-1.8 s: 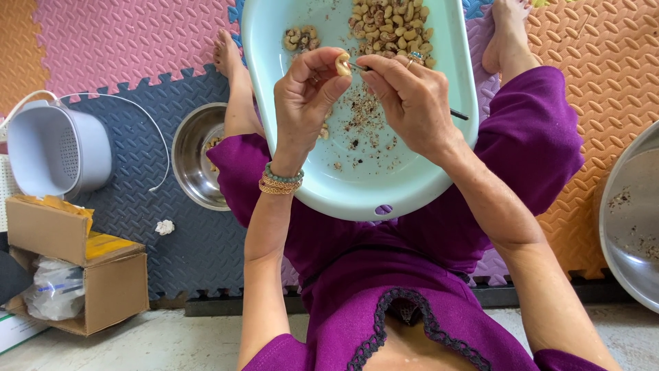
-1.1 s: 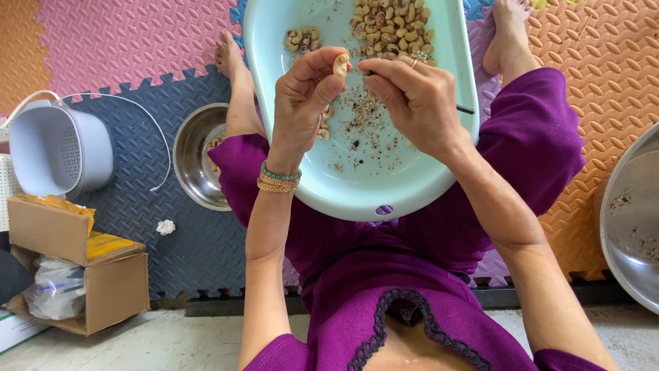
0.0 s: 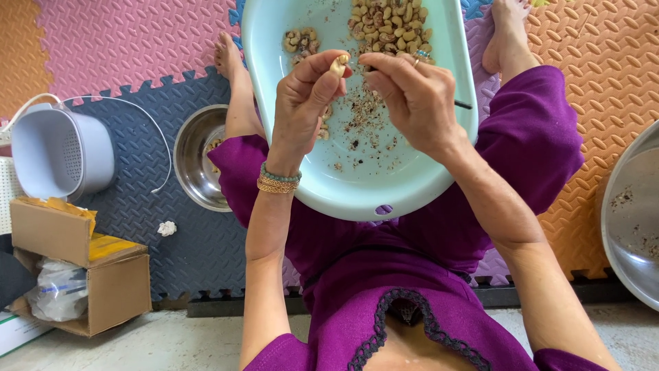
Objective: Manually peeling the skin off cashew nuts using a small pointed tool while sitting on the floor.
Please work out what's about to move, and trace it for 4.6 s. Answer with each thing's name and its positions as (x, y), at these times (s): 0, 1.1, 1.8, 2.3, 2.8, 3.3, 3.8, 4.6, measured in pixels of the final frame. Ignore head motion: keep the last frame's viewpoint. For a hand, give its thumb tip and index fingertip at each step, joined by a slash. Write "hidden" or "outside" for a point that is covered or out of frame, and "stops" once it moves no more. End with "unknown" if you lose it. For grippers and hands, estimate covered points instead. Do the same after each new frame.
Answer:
left hand: (336, 81)/(340, 55) (328, 76)/(334, 49) (325, 71)/(338, 51) (329, 75)/(339, 53) (329, 73)/(339, 50) (324, 70)/(341, 53) (326, 72)/(340, 51) (333, 78)/(339, 51)

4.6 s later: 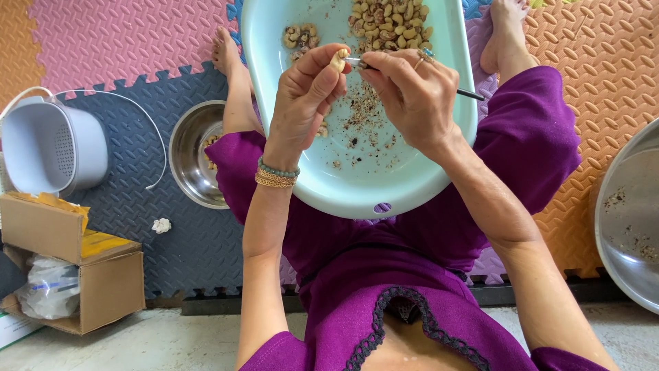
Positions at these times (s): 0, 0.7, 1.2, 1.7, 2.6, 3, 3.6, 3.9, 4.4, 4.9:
small black-handled peeling knife: (414, 78) (396, 76) (395, 90) (398, 88) (416, 68) (413, 65) (406, 56) (409, 51) (405, 28) (419, 27)
pale cashew nut: (339, 60) (359, 74) (361, 72) (358, 72) (149, 83) hidden hidden hidden hidden hidden
left hand: (333, 76)/(339, 48) (360, 83)/(356, 61) (362, 84)/(357, 62) (363, 85)/(358, 62) (163, 90)/(142, 73) (185, 128)/(165, 107) (290, 22)/(292, 25) (296, 12)/(292, 13) (369, 47)/(365, 16) (356, 41)/(349, 16)
right hand: (364, 67)/(368, 58) (372, 82)/(365, 70) (371, 78)/(369, 66) (373, 75)/(369, 66) (385, 62)/(386, 66) (377, 56)/(371, 44) (376, 53)/(374, 61) (379, 41)/(373, 38) (371, 27)/(372, 7) (378, 24)/(375, 8)

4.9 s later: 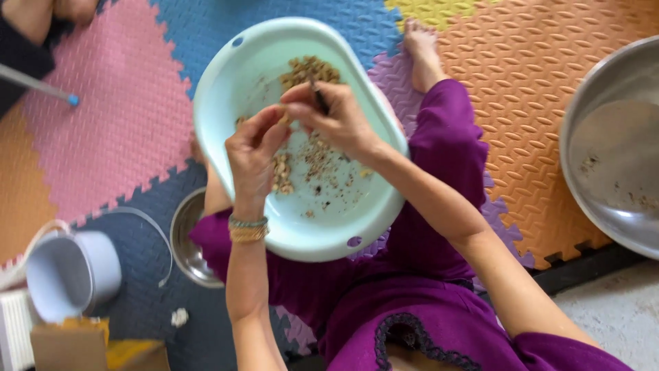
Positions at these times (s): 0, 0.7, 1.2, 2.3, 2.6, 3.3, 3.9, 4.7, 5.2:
small black-handled peeling knife: (321, 101) (323, 115) (331, 130) (327, 128) (326, 129) (326, 124) (323, 132) stops
pale cashew nut: (285, 118) (285, 126) (271, 125) (269, 127) (269, 126) (270, 125) (267, 126) (263, 123) (261, 124)
left hand: (281, 124)/(273, 108) (295, 142)/(279, 116) (282, 140)/(261, 117) (278, 144)/(263, 119) (281, 145)/(261, 118) (276, 144)/(263, 118) (271, 142)/(260, 118) (268, 139)/(255, 116) (271, 140)/(251, 119)
right hand: (288, 110)/(284, 99) (289, 123)/(289, 119) (298, 124)/(293, 118) (291, 131)/(287, 122) (293, 129)/(288, 120) (289, 126)/(284, 117) (287, 133)/(283, 124) stops

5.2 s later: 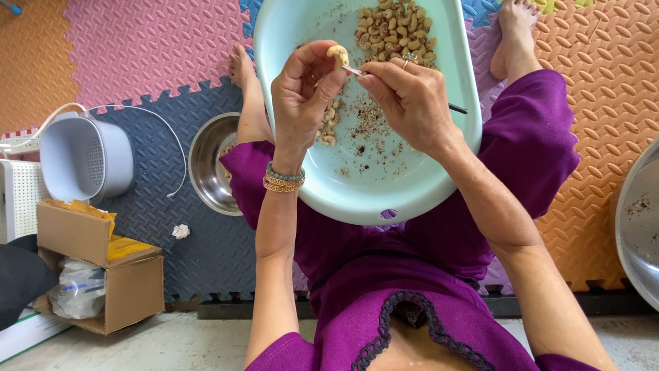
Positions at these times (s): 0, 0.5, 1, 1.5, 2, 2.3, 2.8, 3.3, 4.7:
left hand: (344, 81)/(331, 47) (339, 78)/(335, 49) (345, 86)/(338, 50) (338, 77)/(340, 47) (338, 74)/(339, 44) (338, 74)/(341, 46) (340, 74)/(344, 51) stops
right hand: (362, 79)/(362, 69) (360, 71)/(362, 61) (365, 67)/(366, 56) (363, 76)/(365, 67) stops

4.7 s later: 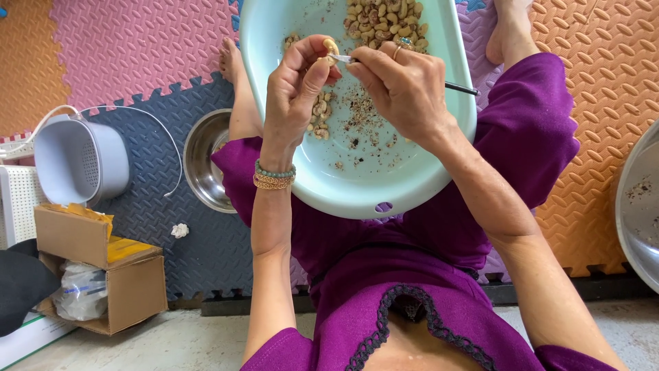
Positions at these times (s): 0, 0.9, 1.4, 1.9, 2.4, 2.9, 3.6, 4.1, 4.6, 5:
small black-handled peeling knife: (404, 74) (384, 61) (378, 47) (396, 83) (403, 78) (405, 77) (393, 88) (395, 88) (395, 90) (399, 84)
pale cashew nut: (332, 50) (345, 61) (332, 58) (327, 53) (331, 54) (330, 56) (327, 68) (327, 58) stops
left hand: (328, 68)/(330, 43) (346, 82)/(343, 45) (327, 75)/(328, 44) (331, 75)/(322, 39) (331, 73)/(328, 42) (333, 78)/(326, 43) (340, 91)/(319, 52) (332, 84)/(317, 41) stops
right hand: (351, 61)/(354, 56) (355, 67)/(354, 60) (374, 48)/(355, 49) (354, 72)/(349, 56) (357, 64)/(352, 53) (359, 63)/(353, 51) (352, 77)/(348, 63) (356, 73)/(350, 61) (353, 81)/(348, 68) (354, 70)/(349, 58)

